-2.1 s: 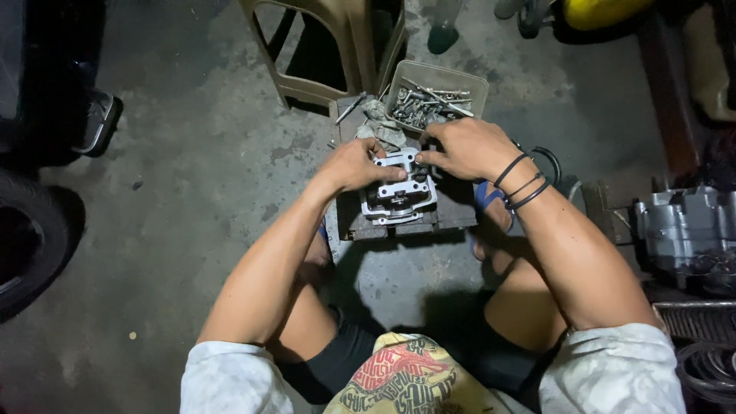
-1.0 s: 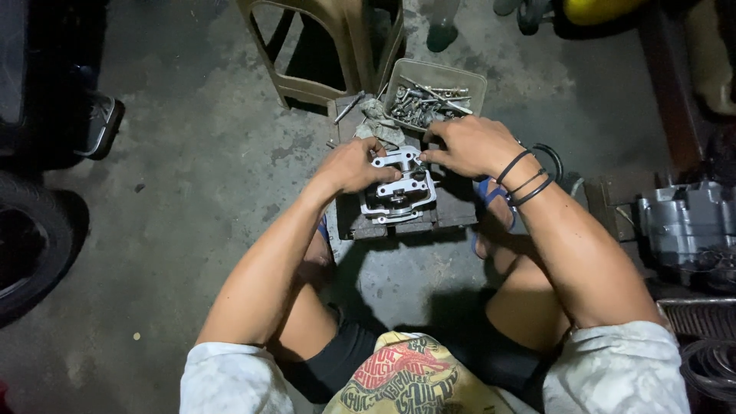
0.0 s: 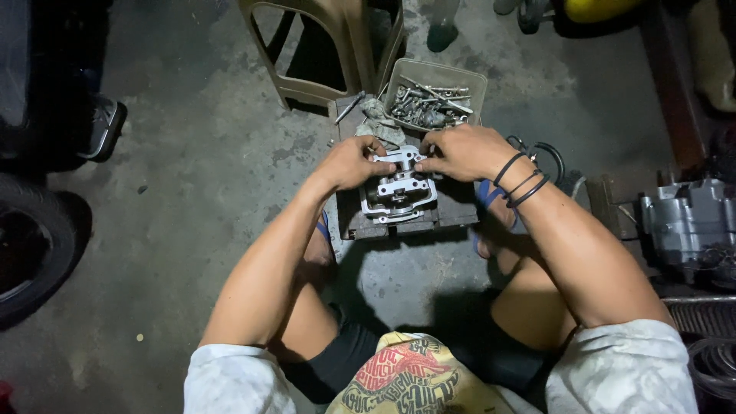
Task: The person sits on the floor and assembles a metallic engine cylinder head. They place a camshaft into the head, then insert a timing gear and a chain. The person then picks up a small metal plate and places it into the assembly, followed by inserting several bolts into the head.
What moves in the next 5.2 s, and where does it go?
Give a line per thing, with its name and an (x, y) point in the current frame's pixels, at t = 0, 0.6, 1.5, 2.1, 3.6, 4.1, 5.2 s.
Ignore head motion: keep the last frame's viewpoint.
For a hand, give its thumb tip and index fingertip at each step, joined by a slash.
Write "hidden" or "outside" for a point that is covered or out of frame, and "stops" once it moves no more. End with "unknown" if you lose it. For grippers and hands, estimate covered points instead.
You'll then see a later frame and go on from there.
left hand: (393, 172)/(384, 159) (360, 184)/(356, 177) (366, 187)/(355, 182) (365, 186)/(357, 185) (367, 186)/(362, 181) (359, 194)/(352, 177) (367, 189)/(358, 179)
right hand: (416, 163)/(428, 152) (430, 166)/(433, 160) (430, 166)/(432, 162) (430, 164)/(430, 160) (430, 173)/(427, 159) stops

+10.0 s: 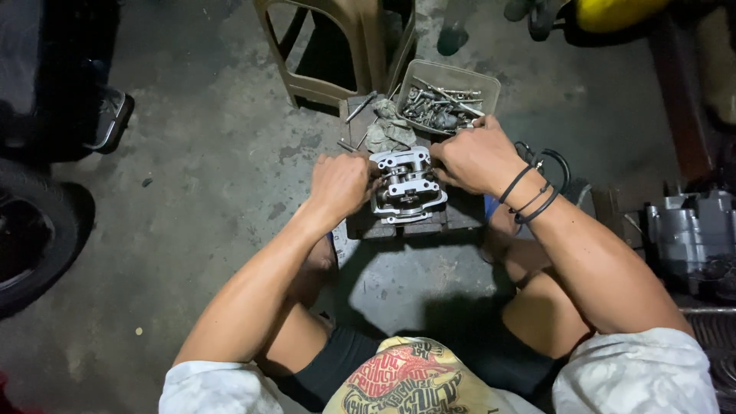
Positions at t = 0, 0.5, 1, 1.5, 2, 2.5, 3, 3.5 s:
left hand: (373, 187)/(360, 177) (373, 187)/(367, 181) (368, 191)/(360, 181) (369, 188)/(362, 180) (371, 188)/(363, 184) (372, 186)/(368, 184) (372, 186)/(370, 183) (342, 160)/(338, 160)
right hand: (443, 172)/(447, 161) (444, 173)/(445, 162) (444, 172)/(447, 162) (444, 171)/(446, 162) (443, 172)/(444, 164) (442, 172)/(444, 165) (442, 172)/(444, 163) (456, 145)/(458, 130)

